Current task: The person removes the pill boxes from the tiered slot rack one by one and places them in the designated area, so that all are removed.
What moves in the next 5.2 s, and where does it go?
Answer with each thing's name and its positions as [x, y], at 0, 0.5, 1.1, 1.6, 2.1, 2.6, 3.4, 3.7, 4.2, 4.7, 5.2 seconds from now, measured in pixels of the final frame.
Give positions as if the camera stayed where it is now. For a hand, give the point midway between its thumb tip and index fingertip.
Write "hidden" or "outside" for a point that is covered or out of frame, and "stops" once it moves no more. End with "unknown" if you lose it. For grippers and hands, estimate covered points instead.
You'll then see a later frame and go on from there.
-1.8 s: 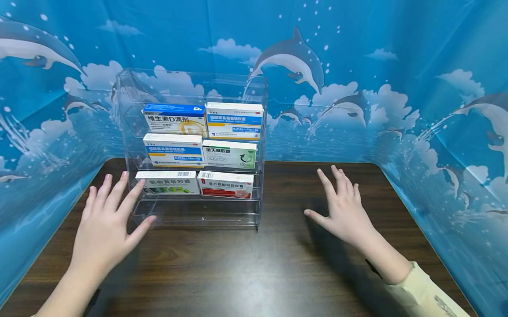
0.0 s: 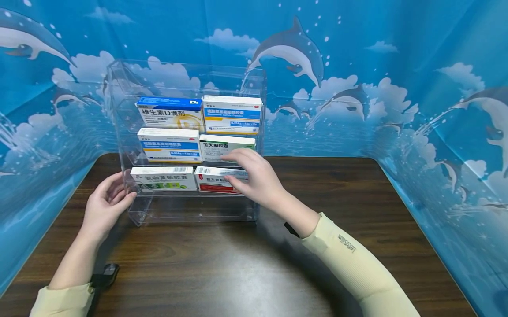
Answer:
red and white pill box: [221, 180] [221, 180] [219, 180] [220, 181] [220, 180] [221, 157] [248, 140] [272, 144] [295, 159] [295, 176] [288, 183]
right hand: [216, 167] [209, 170] [208, 174] [212, 175] [212, 173] [214, 152] [243, 126] [266, 131] [289, 146] [285, 166] [279, 173]

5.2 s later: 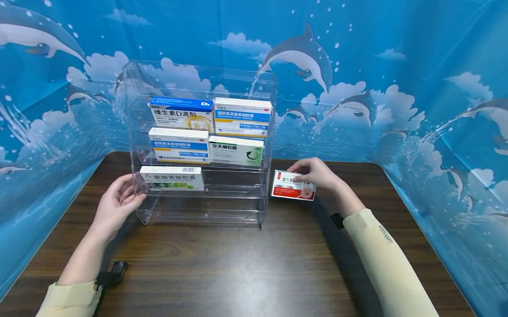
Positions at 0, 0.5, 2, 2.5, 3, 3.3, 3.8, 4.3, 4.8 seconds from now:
red and white pill box: [294, 186] [296, 184] [296, 184] [296, 184] [295, 183] [293, 181] [289, 176] stops
right hand: [285, 176] [286, 175] [284, 172] [289, 179] [291, 182] [290, 181] [285, 175] [284, 174] [279, 157]

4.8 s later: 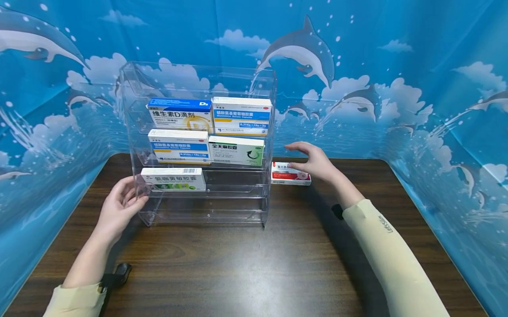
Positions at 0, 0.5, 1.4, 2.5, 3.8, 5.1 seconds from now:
white pill box with green picture strip: [174, 180] [174, 180] [174, 180] [174, 180] [168, 182] [195, 163]
right hand: [281, 156] [280, 141] [236, 162] [200, 174] [189, 180] [218, 154]

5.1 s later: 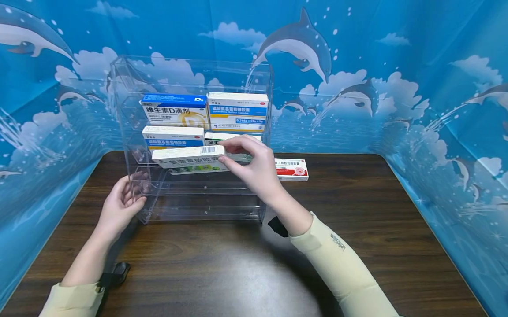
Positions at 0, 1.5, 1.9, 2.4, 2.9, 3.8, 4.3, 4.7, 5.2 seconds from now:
white pill box with green picture strip: [191, 160] [303, 148] [315, 155] [326, 164] [332, 168] [332, 170] [331, 170] stops
right hand: [214, 151] [329, 134] [337, 142] [344, 153] [351, 159] [348, 161] [346, 162] [344, 163] [342, 164]

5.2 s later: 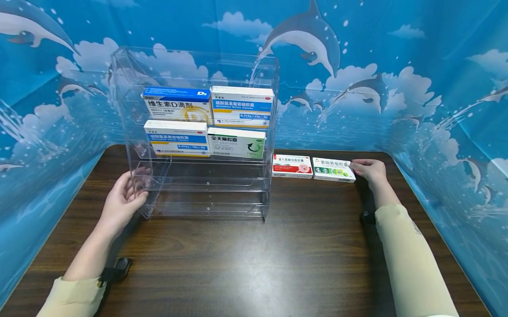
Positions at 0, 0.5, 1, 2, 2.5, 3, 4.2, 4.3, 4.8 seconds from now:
right hand: [347, 162] [345, 160] [339, 167] [338, 168] [337, 168] [337, 162] [290, 141] [284, 140] [258, 141]

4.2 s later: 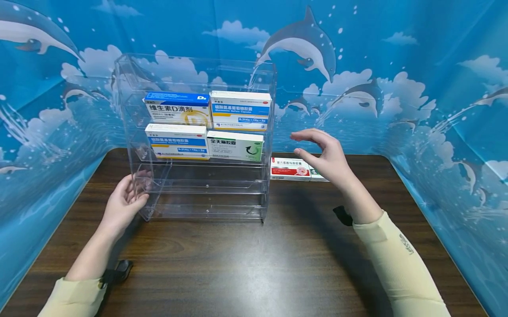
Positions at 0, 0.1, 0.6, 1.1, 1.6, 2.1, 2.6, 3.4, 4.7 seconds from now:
white and green pill box with ring logo: [235, 146] [235, 146] [235, 146] [235, 146] [235, 146] [234, 146] [234, 149] [234, 143] [275, 127]
right hand: [287, 143] [282, 143] [256, 144] [237, 142] [225, 139] [220, 139] [222, 140] [221, 133] [274, 114]

